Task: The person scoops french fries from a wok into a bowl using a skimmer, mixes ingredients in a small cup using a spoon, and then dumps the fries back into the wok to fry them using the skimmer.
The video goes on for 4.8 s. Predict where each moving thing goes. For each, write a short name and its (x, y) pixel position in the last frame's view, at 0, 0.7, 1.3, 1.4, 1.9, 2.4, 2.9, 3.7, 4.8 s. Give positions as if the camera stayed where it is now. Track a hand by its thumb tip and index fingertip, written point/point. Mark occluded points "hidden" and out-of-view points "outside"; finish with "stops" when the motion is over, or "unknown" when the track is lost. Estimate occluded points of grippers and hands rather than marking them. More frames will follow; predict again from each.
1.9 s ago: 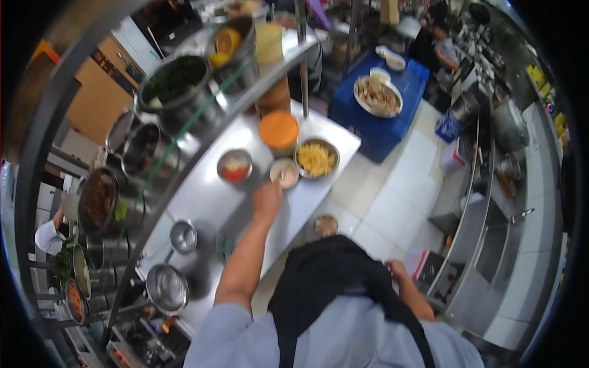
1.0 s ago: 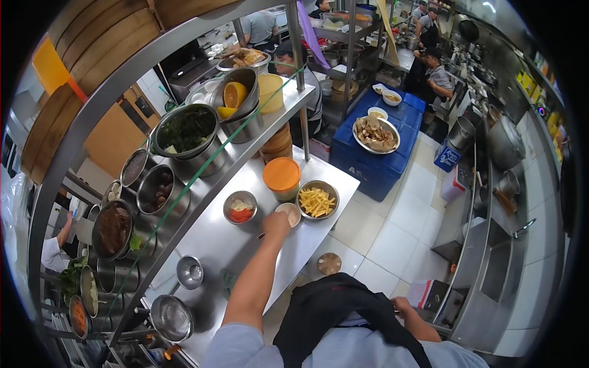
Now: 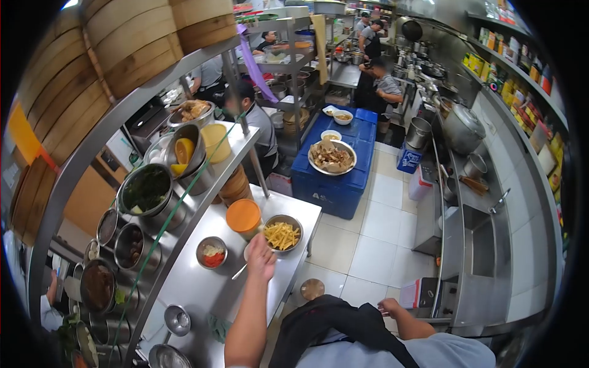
steel bowl for fries: (282, 234) (282, 234) (282, 234) (282, 234) (282, 234) (283, 230) (277, 209) (268, 209) (268, 209)
pile of french fries: (281, 236) (281, 236) (281, 236) (281, 236) (281, 236) (283, 232) (276, 211) (268, 210) (268, 210)
single french fry: (261, 228) (321, 223) hidden hidden hidden hidden hidden hidden hidden
left hand: (261, 234)/(262, 233) (312, 231)/(314, 230) outside outside (262, 271)/(264, 267) (287, 242)/(286, 243) (282, 217)/(277, 218) (319, 316)/(317, 310) (284, 365)/(285, 366)
right hand: (379, 301)/(377, 302) (373, 313)/(372, 313) (363, 289)/(362, 290) (359, 288)/(358, 288) (366, 306)/(366, 307) (374, 314)/(373, 314) (393, 310)/(391, 312) (390, 299)/(388, 301) (367, 327)/(367, 330)

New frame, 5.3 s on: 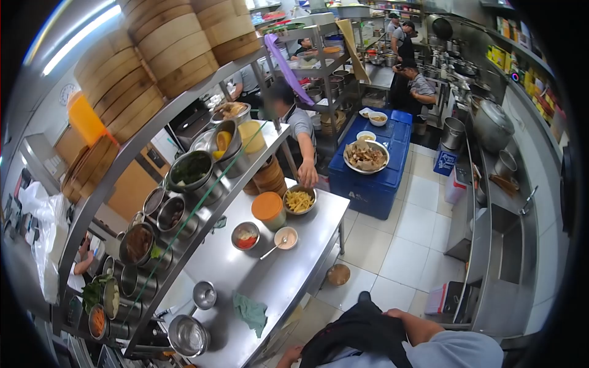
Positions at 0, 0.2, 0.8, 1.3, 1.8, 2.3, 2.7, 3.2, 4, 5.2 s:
left hand: (303, 347)/(304, 346) (310, 338)/(311, 339) (353, 275)/(352, 274) (358, 280)/(352, 288) (356, 276)/(349, 286) (351, 297)/(342, 299) (340, 289)/(326, 290) (341, 280)/(326, 282) (278, 252)/(276, 253) (305, 198)/(302, 200)
right hand: (379, 314)/(382, 315) (387, 310)/(389, 310) (421, 287)/(422, 289) (436, 294)/(430, 281) (452, 289)/(442, 266) (454, 299)/(437, 278) (449, 292)/(430, 280) (444, 287)/(425, 276) (436, 273)/(423, 270) (442, 282)/(434, 276)

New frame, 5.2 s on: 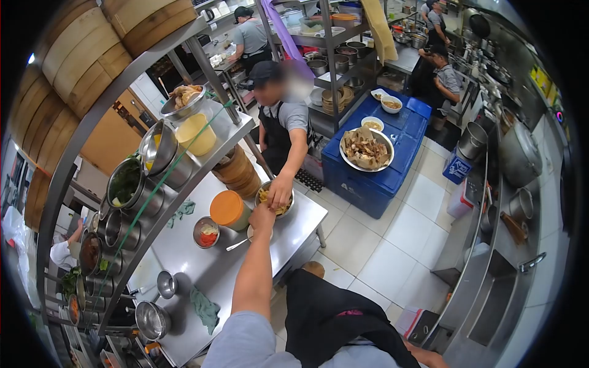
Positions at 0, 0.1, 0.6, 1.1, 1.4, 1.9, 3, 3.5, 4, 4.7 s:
single french fry: hidden hidden hidden hidden (247, 198) (244, 242) (257, 233) (262, 225) hidden hidden
left hand: (271, 205)/(268, 206) (270, 206)/(268, 206) (268, 205)/(265, 204) (264, 202)/(261, 203) (250, 202)/(248, 201) (246, 249)/(245, 245) (254, 237)/(254, 237) (255, 229)/(257, 226) outside outside

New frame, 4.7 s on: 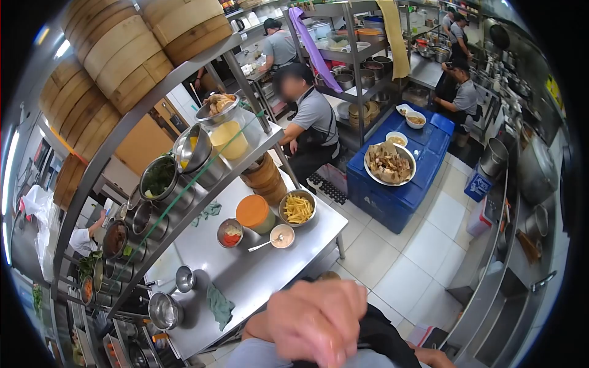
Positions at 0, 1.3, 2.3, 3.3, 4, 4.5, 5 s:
left hand: (323, 362)/(335, 356) (271, 232)/(272, 230) (318, 331)/(323, 332) (297, 213)/(299, 202) (286, 264)/(280, 257) (277, 274)/(272, 265) (277, 273)/(272, 264)
right hand: (400, 363)/(397, 338) (394, 367)/(391, 339) (393, 365)/(390, 343) outside/(394, 342) outside/(394, 350) (354, 260)/(354, 257) (313, 213)/(315, 215)

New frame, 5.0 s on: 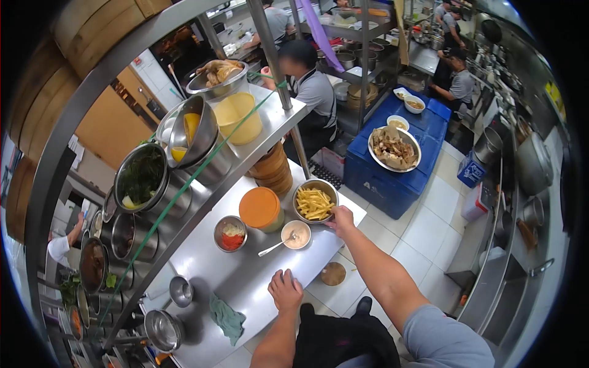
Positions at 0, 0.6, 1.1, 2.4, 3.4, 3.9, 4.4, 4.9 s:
steel bowl for fries: (315, 201) (379, 346) outside hidden hidden outside (244, 313) (218, 280)
pile of french fries: (314, 204) (377, 340) outside hidden hidden hidden hidden hidden
left hand: (295, 278)/(288, 269) (343, 333)/(347, 318) outside unknown
right hand: (330, 206)/(331, 208) (383, 358)/(383, 359) outside outside outside outside outside outside

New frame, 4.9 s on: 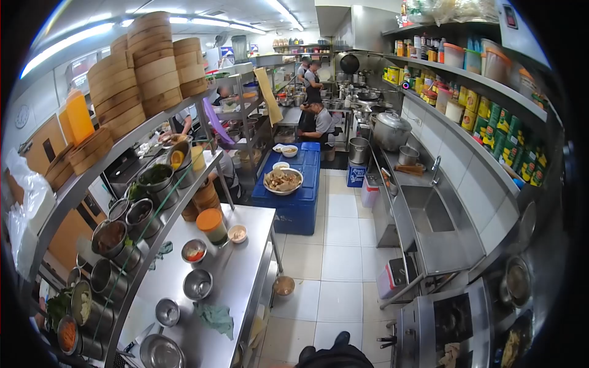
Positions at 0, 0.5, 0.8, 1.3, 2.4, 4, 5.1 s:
left hand: (295, 351)/(295, 352) (272, 317)/(267, 315) (253, 303)/(238, 291) (251, 306)/(236, 291) (251, 307)/(237, 291) (254, 306)/(241, 289) (300, 325)/(296, 317)
right hand: (371, 364)/(371, 364) (381, 323)/(379, 326) (388, 316)/(388, 316) (411, 320)/(401, 309) (409, 308)/(393, 309) (413, 334)/(396, 304) (412, 350)/(409, 328)

